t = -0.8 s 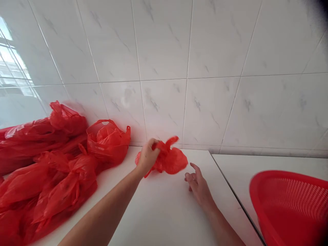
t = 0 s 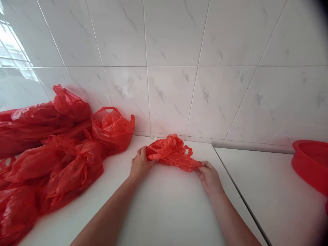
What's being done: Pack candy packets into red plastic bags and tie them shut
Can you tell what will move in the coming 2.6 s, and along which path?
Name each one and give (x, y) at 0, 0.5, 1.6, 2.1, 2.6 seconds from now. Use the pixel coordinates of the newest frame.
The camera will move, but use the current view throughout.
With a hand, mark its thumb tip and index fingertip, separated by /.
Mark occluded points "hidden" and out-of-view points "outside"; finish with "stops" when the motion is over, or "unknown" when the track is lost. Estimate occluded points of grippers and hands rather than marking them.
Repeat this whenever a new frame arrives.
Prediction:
red plastic bag: (177, 159) (184, 179) (208, 168) (206, 192) (197, 205)
red plastic bag with torn handle: hidden (147, 164) (140, 157) (142, 167) (142, 167)
small crumpled red plastic bag: (170, 143) (157, 140) stops
left hand: (155, 158)/(150, 149) (183, 194)/(183, 172) (152, 187)/(153, 187) (185, 193)/(193, 186) (187, 236)/(180, 223)
right hand: (199, 167)/(204, 168) (187, 177)/(182, 163) (233, 170)/(234, 163) (223, 200)/(236, 208) (210, 224)/(204, 222)

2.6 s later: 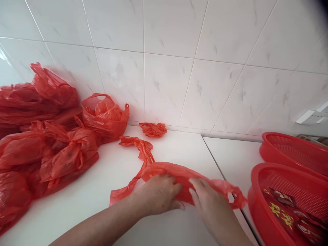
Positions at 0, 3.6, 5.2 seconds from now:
handful of red candy packets with yellow lettering: (282, 214) (264, 161) (181, 182)
left hand: (179, 202)/(174, 194) (161, 169)/(155, 152) (159, 169)/(155, 152)
right hand: (198, 191)/(193, 190) (257, 168)/(251, 152) unknown

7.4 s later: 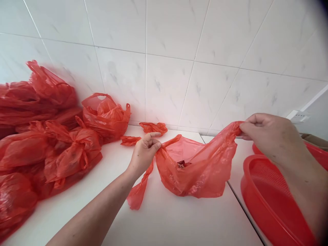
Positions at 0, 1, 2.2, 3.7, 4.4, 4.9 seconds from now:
red plastic bag: (195, 169) (201, 166) (216, 172) (191, 173) (189, 182) (187, 180)
left hand: (161, 143)/(161, 135) (156, 143)/(160, 144) (201, 134)/(198, 126) (169, 174)/(167, 181) (184, 189)/(191, 164) (177, 179)/(188, 175)
right hand: (242, 130)/(243, 133) (229, 129)/(227, 129) (201, 136)/(198, 146) (196, 147)/(190, 147) (183, 152)/(187, 143) (185, 150)/(190, 139)

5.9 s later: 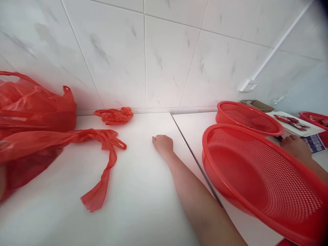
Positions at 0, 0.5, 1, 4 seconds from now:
red plastic bag with torn handle: (108, 147) (108, 147) (108, 147) (120, 144)
right hand: (154, 138)/(156, 145) (174, 123)/(173, 134) (173, 119)/(173, 128) (156, 129)/(154, 132)

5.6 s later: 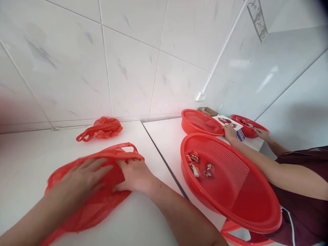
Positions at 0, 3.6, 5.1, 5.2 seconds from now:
red plastic bag with torn handle: (97, 188) (109, 171) (114, 171) (113, 171)
handful of red and orange candy packets: (193, 164) (168, 135) (77, 177) (77, 177)
small dark candy packets: (209, 171) (209, 171) (176, 142) (148, 145)
left hand: (100, 178)/(109, 167) (93, 204)/(101, 203) (63, 182)/(60, 170) (67, 185)/(67, 171)
right hand: (108, 193)/(113, 160) (180, 143)/(169, 132) (170, 151)/(169, 143) (148, 152)/(143, 148)

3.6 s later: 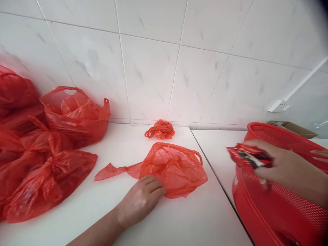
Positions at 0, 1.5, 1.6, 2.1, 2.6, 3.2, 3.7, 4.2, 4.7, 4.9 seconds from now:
red plastic bag with torn handle: (172, 169) (172, 171) (172, 170) (171, 169) (162, 159) (164, 158) (166, 158) (166, 164) (161, 176) (160, 172)
handful of red and orange candy packets: (250, 156) (159, 168) (159, 168) (159, 168) (159, 168) (159, 168) (159, 168) hidden hidden hidden
small dark candy packets: (265, 184) (251, 165) (213, 158) (179, 169) hidden hidden hidden hidden hidden hidden
left hand: (161, 194)/(165, 196) (142, 165)/(139, 155) (144, 169)/(142, 157) (140, 175)/(147, 159) (137, 148)/(136, 138) (107, 128)/(106, 119) (151, 165)/(148, 149) (148, 146)/(147, 149) (149, 151)/(147, 154) (155, 154)/(153, 158)
right hand: (262, 169)/(239, 148) (245, 174)/(244, 165) (217, 167)/(212, 160) (191, 157)/(192, 152) (193, 116)/(203, 118) (217, 131)/(207, 134) (189, 146)/(191, 133) (200, 130)/(191, 137) (162, 164)/(156, 146) (152, 174)/(150, 161)

